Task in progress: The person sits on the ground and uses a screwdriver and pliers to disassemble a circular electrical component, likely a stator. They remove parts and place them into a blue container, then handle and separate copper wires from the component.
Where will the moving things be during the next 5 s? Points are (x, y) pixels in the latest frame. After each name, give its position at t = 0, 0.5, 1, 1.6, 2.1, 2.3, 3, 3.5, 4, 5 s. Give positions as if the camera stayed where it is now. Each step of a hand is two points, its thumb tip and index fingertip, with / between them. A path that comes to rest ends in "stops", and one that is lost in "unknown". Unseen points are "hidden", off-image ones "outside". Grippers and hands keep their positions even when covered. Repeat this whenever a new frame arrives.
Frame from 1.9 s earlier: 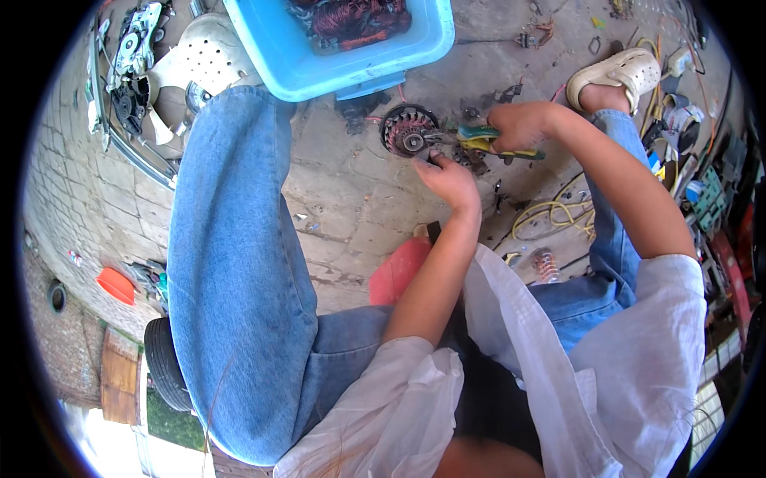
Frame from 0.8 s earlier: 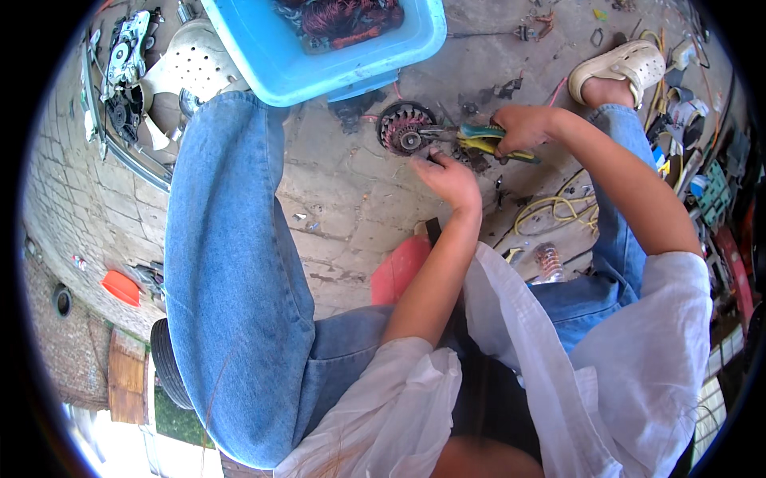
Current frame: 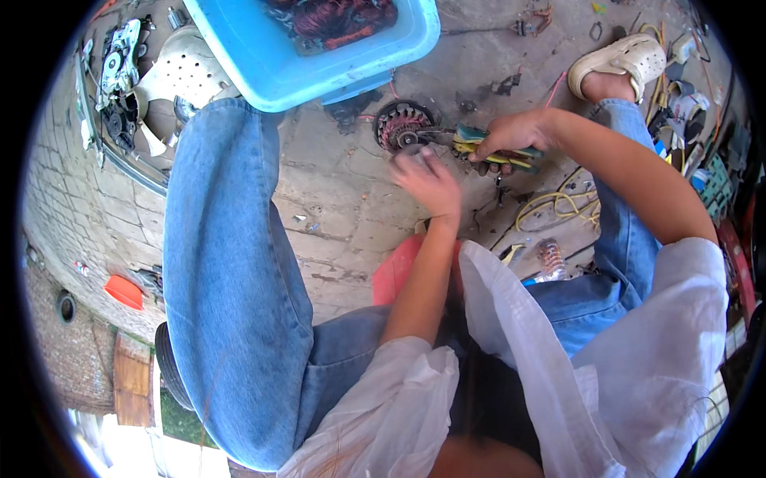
yellow-green handled pliers: (476, 143) (463, 147) (456, 145) (485, 139) (437, 64) stops
small coil of copper wire: (491, 166) hidden hidden (520, 196) (573, 322) (548, 417) (549, 465) (536, 423) (451, 473) (550, 468)
left hand: (425, 149)/(413, 148) (377, 119)/(375, 120) (373, 118)/(367, 119) (383, 117)/(362, 114) (461, 193)/(447, 161) (557, 375)/(595, 338) (544, 402)/(558, 395) (464, 442)/(471, 445) outside (493, 454)/(510, 463)
right hand: (472, 162)/(483, 166) (472, 169)/(489, 164) (474, 158)/(484, 152) (502, 166)/(494, 174) (615, 307)/(585, 289) (587, 422)/(560, 413) (576, 468)/(575, 474) (506, 431)/(496, 418) outside/(428, 474) (570, 468)/outside

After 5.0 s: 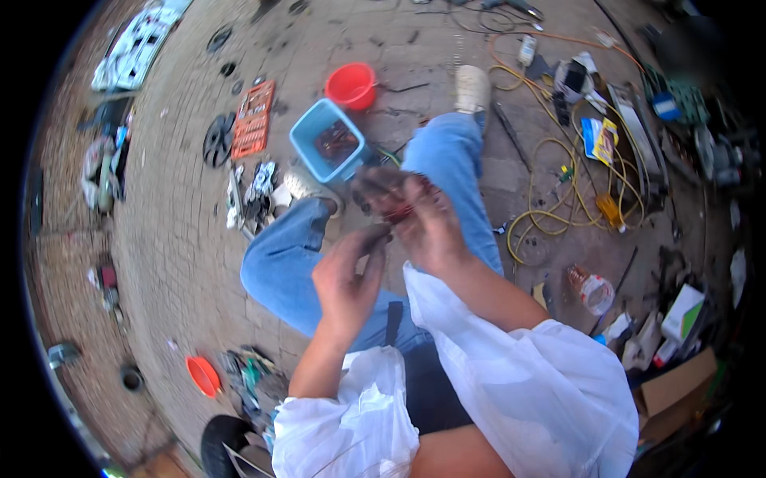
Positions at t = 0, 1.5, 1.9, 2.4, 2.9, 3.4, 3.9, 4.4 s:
round motor armature with copper windings: (392, 202) (392, 202) (392, 202) (392, 202) (395, 210) (397, 173) (394, 181) (387, 212)
small coil of copper wire: (407, 206) (428, 192) (432, 194) (449, 188) (437, 197) (442, 177) (446, 189) (442, 211)
left hand: (376, 245)/(377, 229) (427, 214)/(421, 194) (433, 217)/(430, 205) (398, 214)/(377, 210) (399, 215)/(378, 207) (388, 179)/(390, 175) (387, 193)/(385, 166) (377, 225)/(385, 187)
right hand: (418, 184)/(375, 173) (420, 193)/(409, 209) (425, 192)/(413, 203) (446, 180)/(433, 189) (425, 194)/(416, 207) (425, 174)/(427, 169) (398, 219)/(410, 173) (395, 241)/(403, 197)

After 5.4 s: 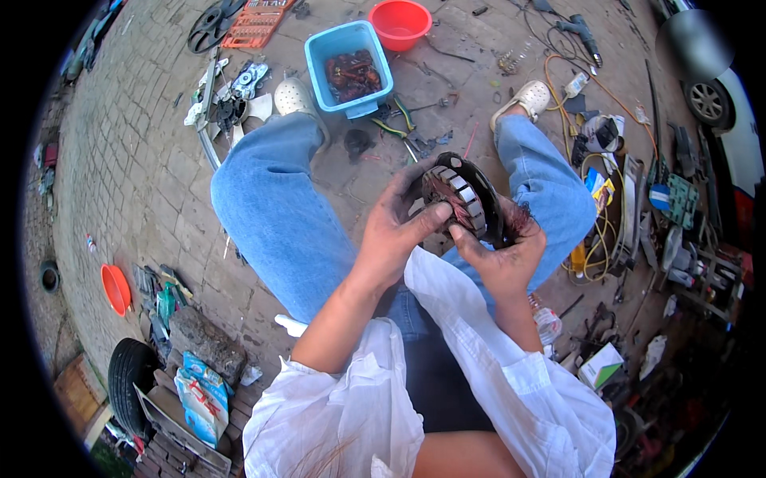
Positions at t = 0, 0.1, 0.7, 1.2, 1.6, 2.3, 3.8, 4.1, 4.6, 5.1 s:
round motor armature with copper windings: (458, 198) (460, 199) (460, 194) (460, 193) (454, 193) (469, 202) (447, 228) (454, 217) (480, 198) (493, 209)
small coil of copper wire: (517, 216) (518, 215) (517, 208) (517, 204) (513, 205) (532, 224) (519, 268) (524, 250) hidden hidden
left hand: (449, 209)/(435, 161) (448, 207)/(435, 165) (446, 217)/(433, 170) (441, 210)/(431, 174) (452, 220)/(412, 173) (459, 211)/(433, 156) (415, 244)/(436, 147) (432, 238)/(422, 144) (487, 251)/(424, 143) (498, 269)/(448, 153)
right hand: (454, 230)/(471, 204) (454, 228)/(469, 202) (459, 215)/(469, 200) (457, 211)/(464, 193) (478, 197)/(469, 186) (462, 235)/(477, 203) (424, 276)/(479, 221) (431, 267)/(479, 203) (528, 228)/(487, 177) (543, 233)/(498, 177)

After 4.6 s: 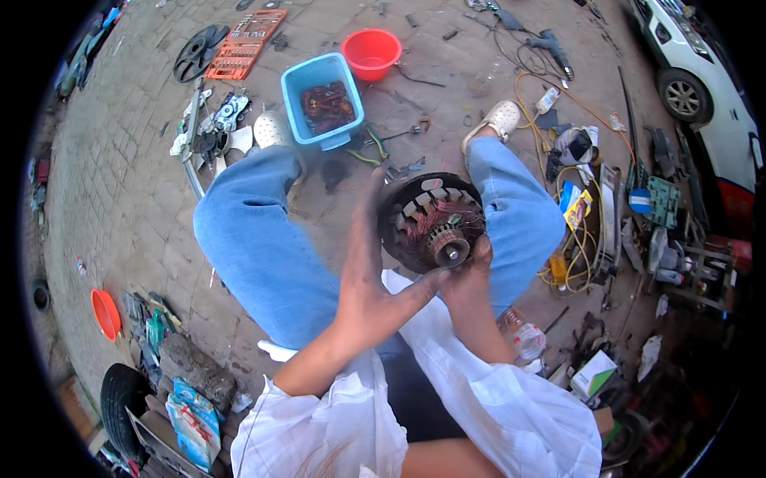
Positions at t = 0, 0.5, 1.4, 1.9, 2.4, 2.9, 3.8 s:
round motor armature with copper windings: (433, 222) (446, 232) (437, 221) (416, 210) (385, 198) (352, 200) (335, 193)
small coil of copper wire: hidden hidden (492, 250) (484, 237) (451, 201) (410, 208) hidden
dark-handled screwdriver: (382, 178) (382, 178) (382, 178) (382, 178) (382, 178) (382, 178) (402, 209)
left hand: (442, 272)/(374, 175) (452, 288)/(395, 183) (428, 263)/(412, 201) (404, 250)/(404, 195) (409, 230)/(359, 181) (353, 202)/(339, 192) (324, 194)/(326, 196)
right hand: (483, 247)/(447, 201) (499, 251)/(458, 200) (464, 263)/(462, 221) (433, 246)/(447, 210) (421, 213)/(420, 178) (379, 206)/(382, 202) (408, 228)/(418, 224)

